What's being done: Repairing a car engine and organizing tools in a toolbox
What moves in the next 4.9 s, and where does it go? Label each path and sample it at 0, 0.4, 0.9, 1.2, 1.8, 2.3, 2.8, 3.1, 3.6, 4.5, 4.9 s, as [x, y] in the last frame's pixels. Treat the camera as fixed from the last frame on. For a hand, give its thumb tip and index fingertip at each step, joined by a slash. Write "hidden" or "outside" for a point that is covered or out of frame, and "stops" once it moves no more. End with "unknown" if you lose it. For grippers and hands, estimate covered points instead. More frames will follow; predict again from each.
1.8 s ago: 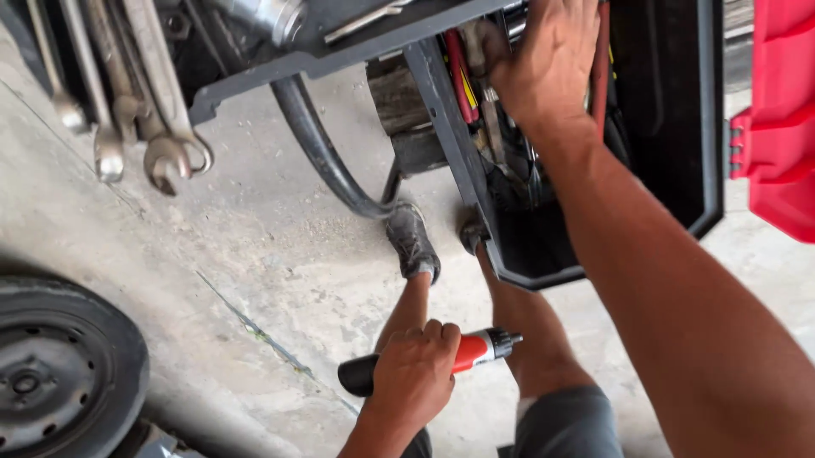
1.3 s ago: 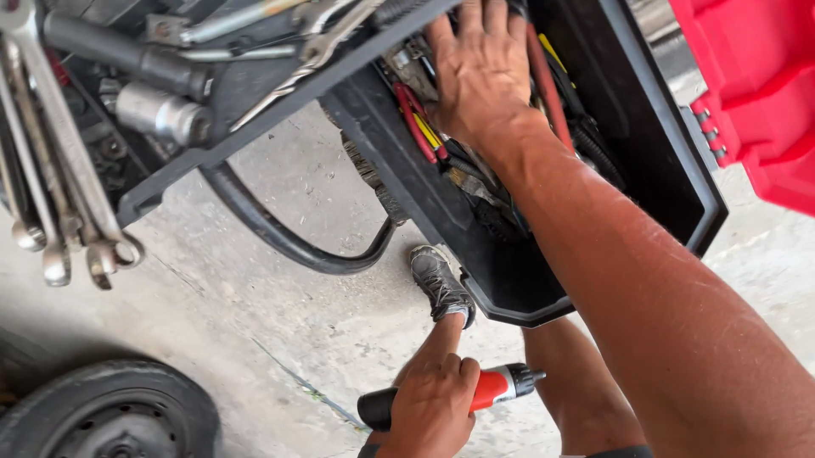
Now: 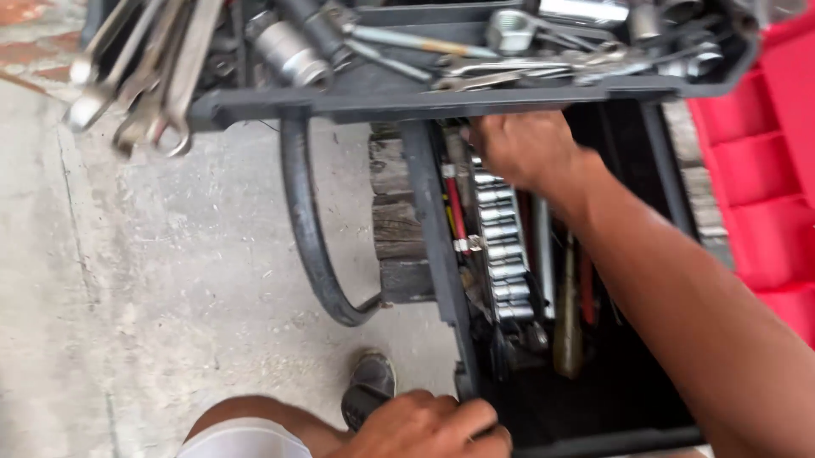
red and black cordless screwdriver: [372, 412] [377, 413] [390, 399] [387, 403] outside outside outside outside outside outside outside
rail of chrome sockets: [502, 242] [499, 227] [499, 227] [499, 227] [526, 234] [520, 249] [545, 262] [537, 248] [535, 247] [495, 223] [492, 217]
wooden-handled tool: [461, 184] [461, 184] [461, 184] [461, 184] [461, 184] [462, 193] [514, 263] [528, 262] [504, 206] [464, 208] [464, 208]
left hand: [498, 457]/[492, 440] [489, 430]/[487, 436] [510, 434]/[488, 428] [494, 436]/[492, 439] outside/[487, 445] outside/[482, 449] outside/[499, 437] outside/[504, 436] outside/[501, 436] [467, 457]/[498, 437] [459, 452]/[489, 441]
right hand: [479, 123]/[489, 126] [489, 110]/[505, 89] [501, 90]/[506, 74] [471, 113]/[481, 88] [549, 161]/[498, 154] [455, 148]/[446, 139] [531, 207]/[555, 203] [548, 214]/[550, 203] [531, 179]/[538, 133] [481, 263]/[496, 202] [536, 251]/[585, 199]

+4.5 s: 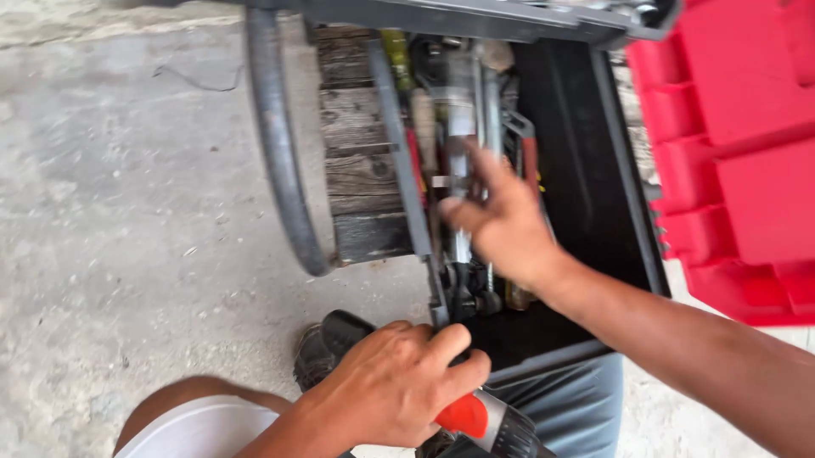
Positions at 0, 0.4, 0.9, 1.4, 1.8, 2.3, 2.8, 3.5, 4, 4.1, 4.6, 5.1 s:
rail of chrome sockets: [458, 165] [457, 159] [457, 159] [457, 159] [457, 159] [457, 159] [457, 159] [457, 159] [457, 159] [457, 159] [467, 170] [518, 159]
long red-handled pliers: [527, 153] [527, 153] [490, 156] [488, 153] [536, 233] stops
left hand: [440, 394]/[470, 368] [430, 391]/[461, 374] [433, 399]/[470, 366] [430, 398]/[471, 362] [434, 402]/[471, 364] [429, 397]/[463, 368] [429, 394]/[465, 367] [423, 394]/[460, 364] [424, 396]/[458, 368] [426, 393]/[461, 367] [425, 388]/[462, 364] [426, 399]/[476, 355]
right hand: [446, 204]/[459, 145] [495, 194]/[534, 148] [460, 227]/[484, 166] [454, 225]/[481, 162] [481, 67]/[494, 45] [453, 151]/[404, 93] [514, 288]/[479, 262] [570, 245]/[554, 243] [565, 243]/[544, 235] [561, 248]/[520, 231] [522, 248]/[470, 251] [540, 202]/[566, 195]

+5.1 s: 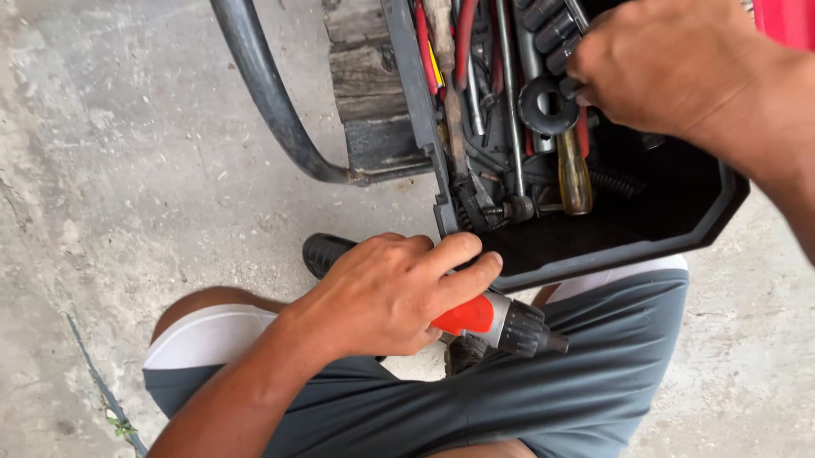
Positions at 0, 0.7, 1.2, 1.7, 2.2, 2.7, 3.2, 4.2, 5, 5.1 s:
red and black cordless screwdriver: [439, 302] [442, 302] [439, 305] [426, 301] [425, 313] [428, 317] [413, 335] [432, 336] stops
rail of chrome sockets: [558, 25] [543, 17] [556, 41] stops
left hand: [437, 304]/[489, 259] [433, 305]/[482, 267] [431, 300]/[477, 271] [438, 277]/[471, 270] [455, 298]/[486, 274] [477, 329]/[489, 273] [430, 327]/[489, 271] [442, 333]/[486, 271] stops
right hand: [584, 84]/[621, 73] [575, 57]/[594, 54] [576, 162]/[591, 105] [581, 163]/[585, 136] [585, 168]/[585, 141] [578, 159]/[593, 165] [525, 215]/[522, 205] [564, 170]/[618, 139] [517, 207]/[523, 214] [508, 200]/[504, 210]

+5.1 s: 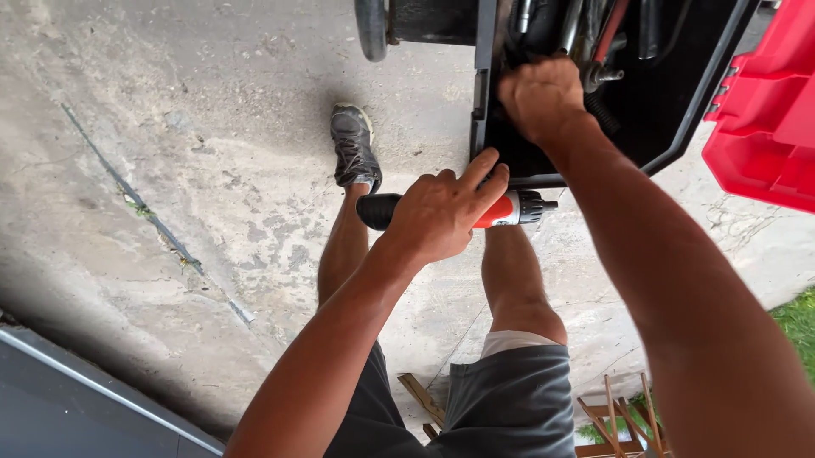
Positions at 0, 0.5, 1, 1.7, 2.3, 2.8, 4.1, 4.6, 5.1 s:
right hand: [528, 100]/[522, 107] [532, 17]/[553, 20] [560, 14]/[559, 23] [506, 95]/[537, 89] outside [540, 116]/[551, 124] [560, 97]/[567, 103] [528, 108]/[529, 115] [523, 118]/[524, 127]

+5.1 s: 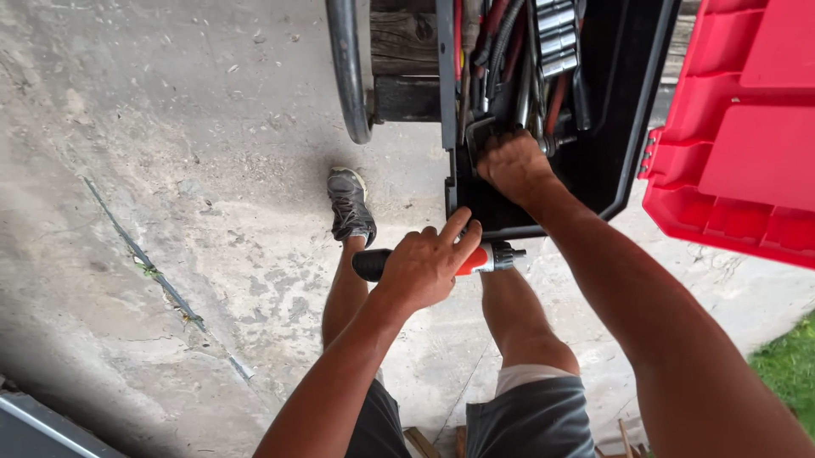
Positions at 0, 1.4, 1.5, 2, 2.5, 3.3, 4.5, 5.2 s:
red and black cordless screwdriver: [439, 261] [439, 263] [439, 264] [440, 264] [442, 267] [441, 254] [521, 191] [535, 178]
small metal screwdriver bit: hidden [513, 172] [512, 173] [515, 176] [513, 191] [521, 202] [638, 185] hidden
left hand: [441, 272]/[474, 230] [441, 274]/[474, 232] [441, 274]/[474, 232] [443, 275]/[476, 231] [443, 280]/[477, 235] [446, 268]/[468, 231] [524, 204]/[536, 175] [530, 196]/[558, 154]
right hand: [491, 178]/[493, 185] [518, 171]/[519, 165] [519, 172]/[519, 166] [517, 175]/[521, 171] [501, 196]/[508, 182] [523, 194]/[512, 188] [622, 182]/[633, 167] [608, 190]/[613, 182]

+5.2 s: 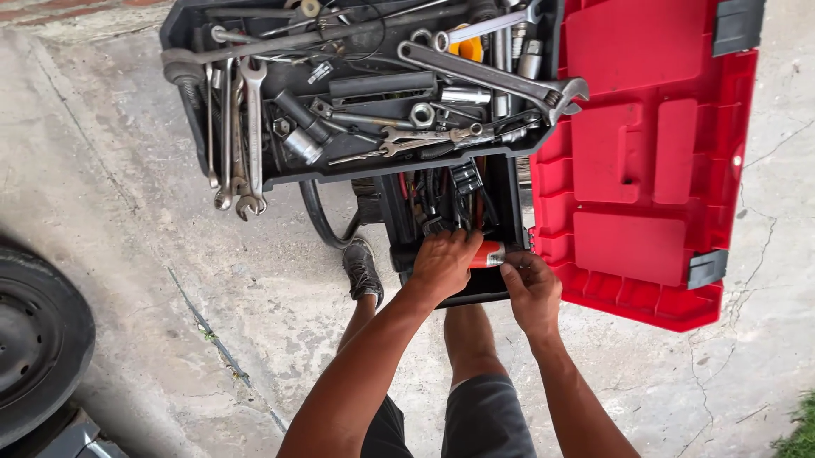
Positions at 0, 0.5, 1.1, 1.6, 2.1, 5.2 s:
left hand: [463, 270]/[476, 240] [464, 263]/[476, 238] [454, 262]/[473, 232] [445, 264]/[463, 236] [432, 258]/[444, 235] [446, 257]/[459, 232]
right hand: [506, 265]/[510, 259] [496, 270]/[503, 260] [483, 267]/[489, 259] [471, 270]/[476, 266] [461, 272]/[465, 268] unknown

